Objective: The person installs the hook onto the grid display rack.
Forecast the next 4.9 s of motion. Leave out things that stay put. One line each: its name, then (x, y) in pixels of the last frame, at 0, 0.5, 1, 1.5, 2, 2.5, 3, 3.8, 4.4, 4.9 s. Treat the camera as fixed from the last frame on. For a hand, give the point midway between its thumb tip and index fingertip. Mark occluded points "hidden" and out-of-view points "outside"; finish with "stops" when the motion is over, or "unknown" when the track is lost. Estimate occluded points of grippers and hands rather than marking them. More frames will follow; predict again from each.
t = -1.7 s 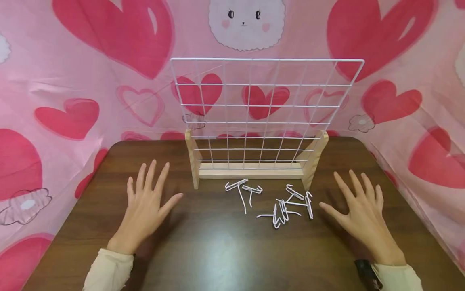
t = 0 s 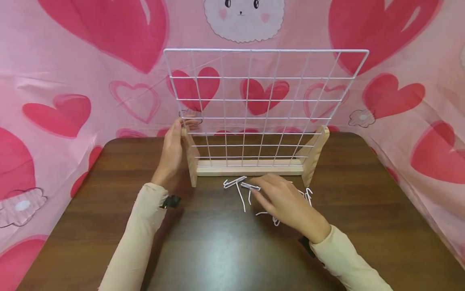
white wire hook: (236, 185) (236, 185) (229, 192) (225, 213) (234, 204) (247, 193) (258, 182) (273, 168) (287, 153) (298, 144)
right hand: (251, 189) (236, 201) (244, 207) (229, 209) (234, 201) (245, 190) (259, 177) (277, 166) (294, 154) (304, 145)

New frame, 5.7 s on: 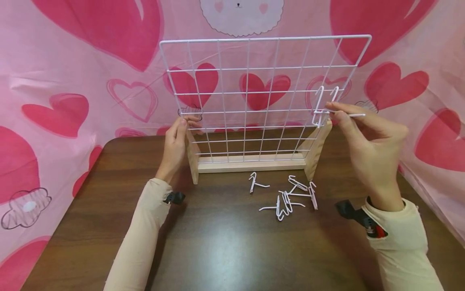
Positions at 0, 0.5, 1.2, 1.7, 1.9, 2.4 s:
white wire hook: (325, 108) (342, 92) (345, 78) (341, 86) stops
right hand: (339, 109) (356, 89) (358, 74) (350, 86) (345, 95) (346, 110)

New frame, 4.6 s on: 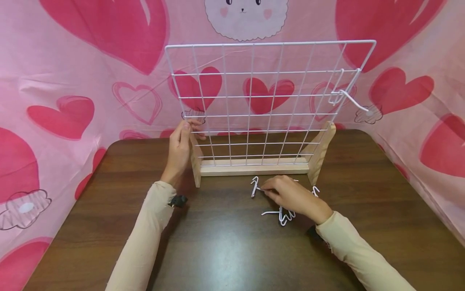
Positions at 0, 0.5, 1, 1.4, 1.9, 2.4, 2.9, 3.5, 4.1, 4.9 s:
white wire hook: (256, 187) (256, 191) (255, 193) (259, 193) (262, 194) (259, 195) (259, 192) (264, 183) (278, 167) (294, 145)
right hand: (263, 192) (265, 200) (269, 200) (263, 190) (262, 189) (259, 192) (259, 189) (265, 181) (283, 164) (304, 143)

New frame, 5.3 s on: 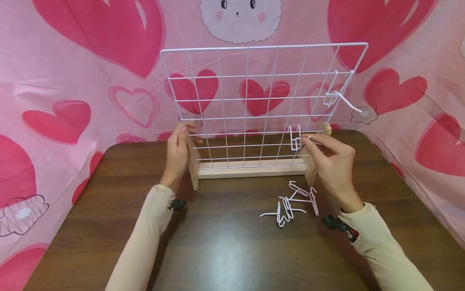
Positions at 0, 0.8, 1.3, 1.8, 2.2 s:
right hand: (306, 139) (314, 134) (310, 132) (311, 129) (303, 136)

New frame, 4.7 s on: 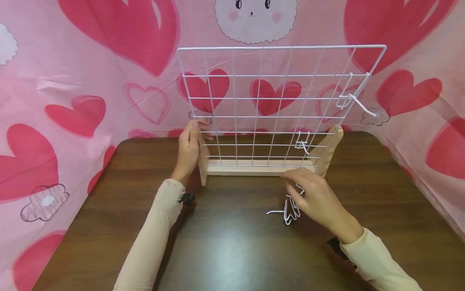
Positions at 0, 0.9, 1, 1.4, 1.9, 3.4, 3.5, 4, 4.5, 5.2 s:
white wire hook: (285, 212) (285, 212) (275, 213) (275, 207) (277, 204) (278, 193) (279, 193) (279, 192) (278, 192) (272, 181)
right hand: (284, 181) (276, 215) (276, 214) (273, 207) (274, 201) (281, 190) (282, 190) (281, 191) (279, 189) (273, 178)

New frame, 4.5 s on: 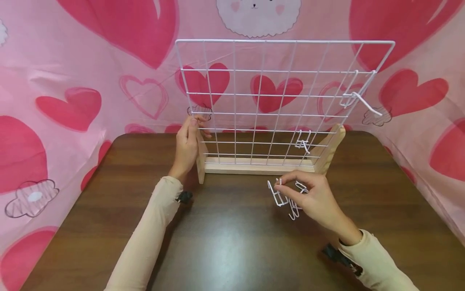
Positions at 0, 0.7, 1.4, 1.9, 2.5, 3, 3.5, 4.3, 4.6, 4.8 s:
white wire hook: (278, 192) (272, 180) (268, 164) (263, 153) stops
right hand: (278, 188) (273, 177) (267, 159) (263, 150) (259, 153) (256, 165) (257, 169) (289, 179) (296, 194) (296, 200)

